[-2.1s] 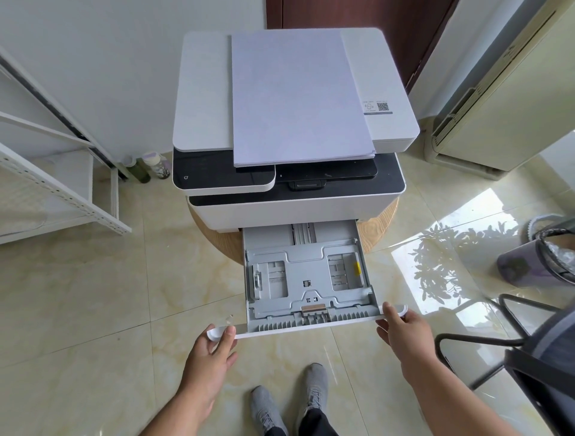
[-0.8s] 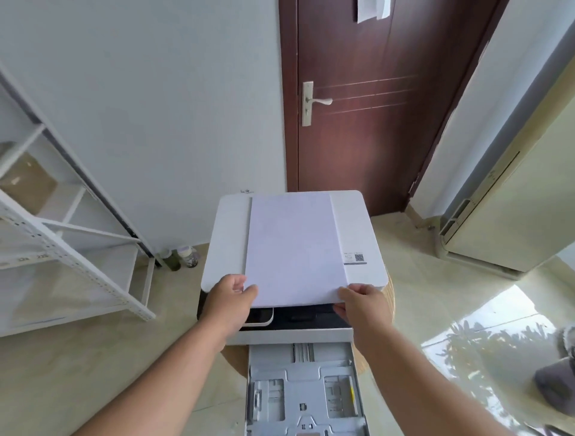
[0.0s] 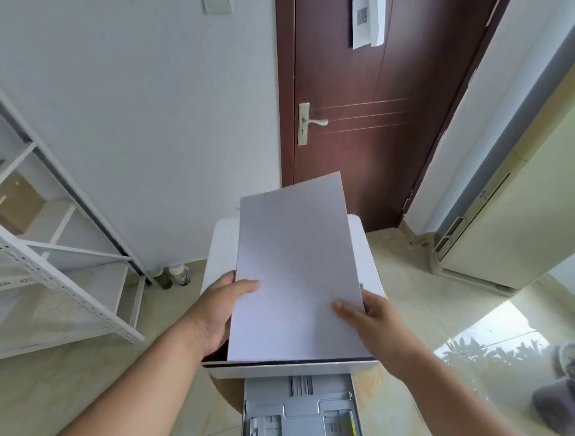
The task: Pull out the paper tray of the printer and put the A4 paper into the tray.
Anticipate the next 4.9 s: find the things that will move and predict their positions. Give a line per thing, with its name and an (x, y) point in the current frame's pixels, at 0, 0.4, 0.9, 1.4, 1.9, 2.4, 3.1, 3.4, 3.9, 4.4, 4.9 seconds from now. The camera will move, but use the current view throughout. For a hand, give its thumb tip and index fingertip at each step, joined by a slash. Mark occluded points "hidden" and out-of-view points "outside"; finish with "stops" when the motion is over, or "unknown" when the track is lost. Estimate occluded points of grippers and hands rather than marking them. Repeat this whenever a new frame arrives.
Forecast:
stack of white A4 paper: (295, 270) (294, 238) (292, 243) (291, 246) (295, 257) (284, 352) outside outside outside (304, 435) (303, 422)
left hand: (259, 291)/(263, 281) (259, 248)/(264, 238) (269, 244)/(262, 226) (277, 260)/(266, 242) (272, 273)/(274, 262) (256, 374)/(256, 364) outside outside outside outside outside
right hand: (334, 301)/(327, 301) (314, 245)/(315, 235) (310, 254)/(314, 243) (308, 264)/(312, 253) (322, 279)/(324, 274) (327, 419)/(325, 405) outside outside outside outside outside

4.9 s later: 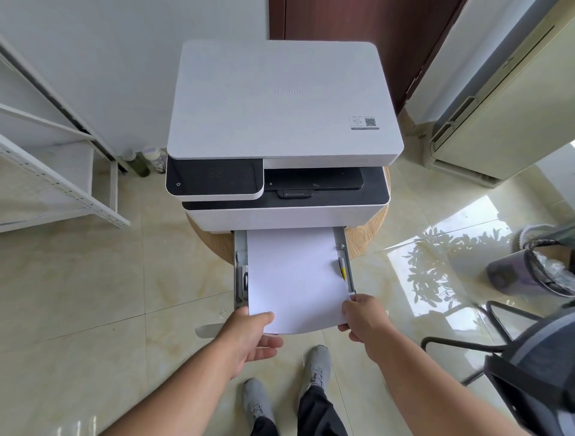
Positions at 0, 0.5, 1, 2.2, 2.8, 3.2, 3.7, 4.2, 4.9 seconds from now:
left hand: (271, 314)/(271, 310) (262, 309)/(260, 302) (262, 306)/(255, 302) (264, 321)/(269, 312) (286, 334)/(294, 310) (279, 324)/(288, 295) (241, 296)/(245, 284) (234, 287)/(233, 275) (238, 285)/(236, 287)
right hand: (356, 315)/(345, 314) (351, 304)/(340, 299) (345, 299)/(339, 299) (305, 325)/(304, 310) (322, 343)/(314, 335) (315, 343)/(316, 321) (343, 342)/(338, 325) (363, 279)/(358, 289) (352, 275)/(355, 284)

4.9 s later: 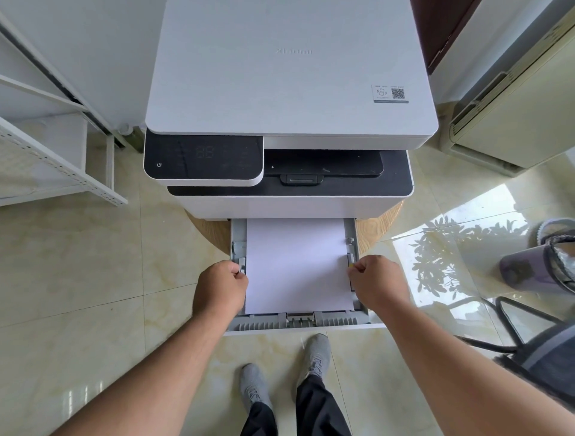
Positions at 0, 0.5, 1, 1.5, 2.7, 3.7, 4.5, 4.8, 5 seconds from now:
stack of white A4 paper: (296, 253) (296, 253) (296, 253) (296, 253) (296, 243) (294, 226) hidden hidden hidden
grey printer paper tray with white front: (296, 273) (296, 273) (296, 273) (296, 273) (296, 260) (294, 235) (293, 228) stops
left hand: (234, 280)/(230, 283) (243, 273)/(241, 279) (239, 276)/(238, 274) (231, 326)/(227, 284) (229, 306)/(226, 269) (229, 256)/(189, 219) (232, 238)/(197, 214) (231, 235)/(198, 218) (232, 229)/(198, 217)
right hand: (362, 273)/(365, 285) (360, 275)/(366, 285) (360, 275)/(366, 286) (363, 334)/(369, 293) (374, 305)/(366, 284) (364, 250)/(384, 221) (363, 236)/(381, 211) (362, 233)/(381, 212) (360, 229)/(380, 208)

